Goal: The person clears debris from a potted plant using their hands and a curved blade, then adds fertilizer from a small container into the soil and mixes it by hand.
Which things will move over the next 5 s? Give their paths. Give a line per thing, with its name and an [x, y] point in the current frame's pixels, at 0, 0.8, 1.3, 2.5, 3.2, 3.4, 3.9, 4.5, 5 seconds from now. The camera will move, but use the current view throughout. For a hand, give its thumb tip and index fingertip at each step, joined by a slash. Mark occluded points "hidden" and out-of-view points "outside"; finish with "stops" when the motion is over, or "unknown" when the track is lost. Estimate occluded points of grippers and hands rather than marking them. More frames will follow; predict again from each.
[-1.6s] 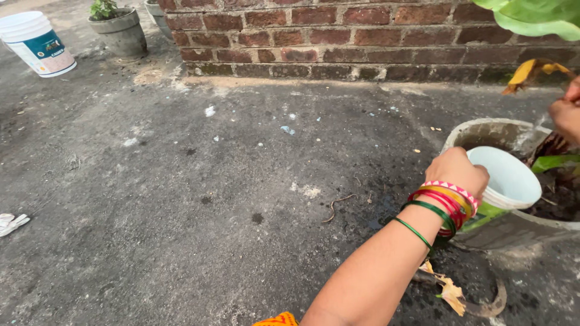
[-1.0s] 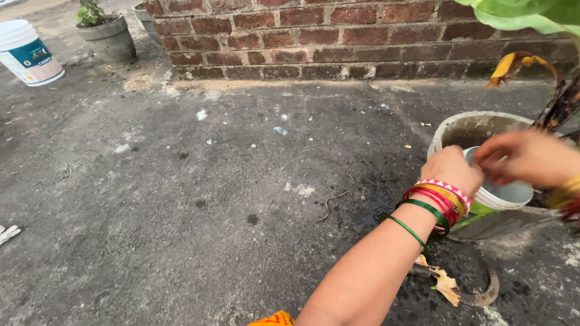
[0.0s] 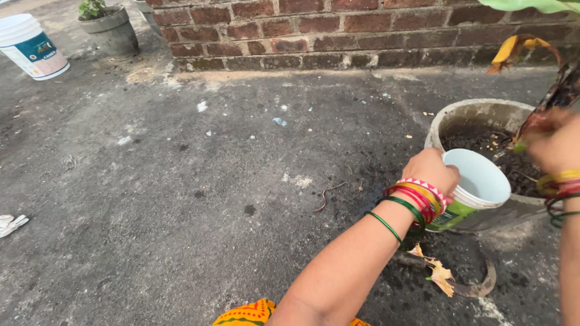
small white tub with green label: [467, 190] [458, 194] [439, 179] [467, 191] [462, 196] [463, 210] [500, 221] [511, 214] [496, 178]
left hand: [450, 169]/[447, 173] [452, 174]/[443, 167] [425, 156]/[424, 159] [451, 167]/[451, 170] [434, 167]/[429, 158] [461, 191]/[454, 190] [508, 80]/[489, 93] [518, 117]/[498, 112] [488, 193]/[470, 167]
right hand: [522, 138]/[528, 135] [455, 198]/[451, 191] [555, 87]/[558, 89] outside [470, 211]/[489, 196] [473, 220]/[483, 195] [521, 230]/[530, 208] [534, 220]/[544, 203] [523, 189]/[527, 177]

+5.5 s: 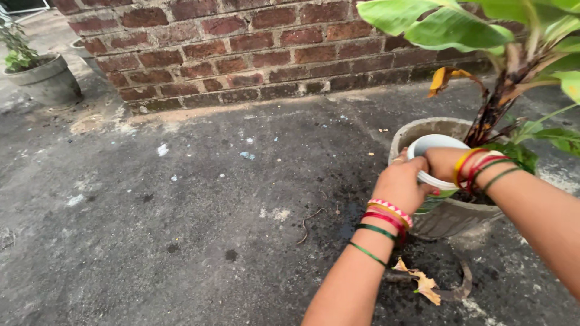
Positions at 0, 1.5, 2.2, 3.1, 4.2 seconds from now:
left hand: [435, 192]/[426, 170] [444, 181]/[429, 162] [446, 182]/[441, 160] [433, 178]/[420, 160] [432, 178]/[421, 159]
right hand: [431, 189]/[427, 182] [468, 101]/[469, 99] [438, 180]/[433, 177] [467, 116]/[468, 114] [494, 97]/[497, 86]

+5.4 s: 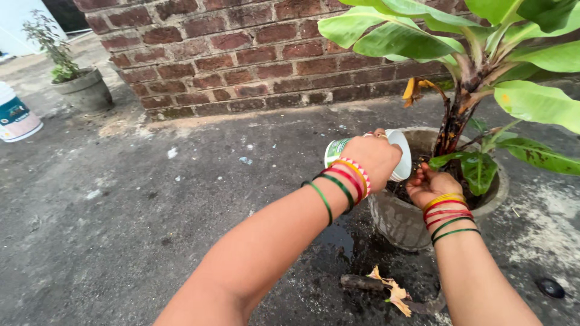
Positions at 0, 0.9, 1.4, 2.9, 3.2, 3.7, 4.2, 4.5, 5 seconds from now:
small white tub with green label: [385, 154] [397, 151] [343, 202] [306, 235] [308, 236] [293, 242] [293, 242] [293, 242] [336, 243]
curved sickle with wooden handle: [397, 299] [397, 299] [397, 299] [397, 299] [397, 299] [374, 243] [355, 201] [314, 187] [354, 208]
left hand: [377, 169]/[382, 159] [393, 155]/[378, 134] [357, 204]/[346, 189] [343, 245]/[344, 232] [340, 245]/[341, 234] [372, 251]/[375, 228] [359, 199]/[360, 179] [364, 196]/[367, 181] [334, 234]/[341, 220]
right hand: [429, 167]/[425, 165] [456, 131]/[448, 112] [376, 210]/[386, 200] [386, 283]/[383, 271] [384, 292]/[375, 278] [397, 264]/[396, 255] [381, 202]/[374, 191] [371, 174]/[361, 175] [372, 210]/[360, 194]

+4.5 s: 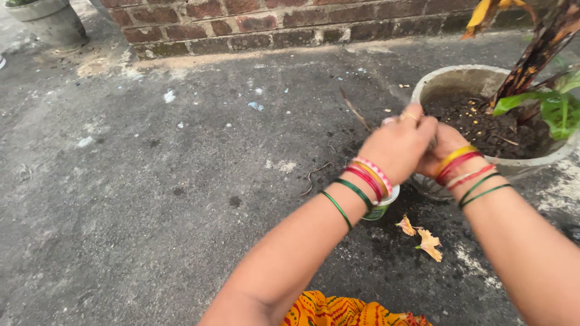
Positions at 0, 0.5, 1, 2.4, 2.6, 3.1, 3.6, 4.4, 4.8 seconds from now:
curved sickle with wooden handle: [370, 127] [396, 155] [381, 151] hidden hidden hidden hidden hidden hidden
left hand: [417, 141]/[424, 123] [360, 183]/[367, 170] [361, 203]/[357, 198] unknown
right hand: [414, 117]/[400, 120] [405, 159]/[390, 142] [390, 167]/[382, 153] unknown

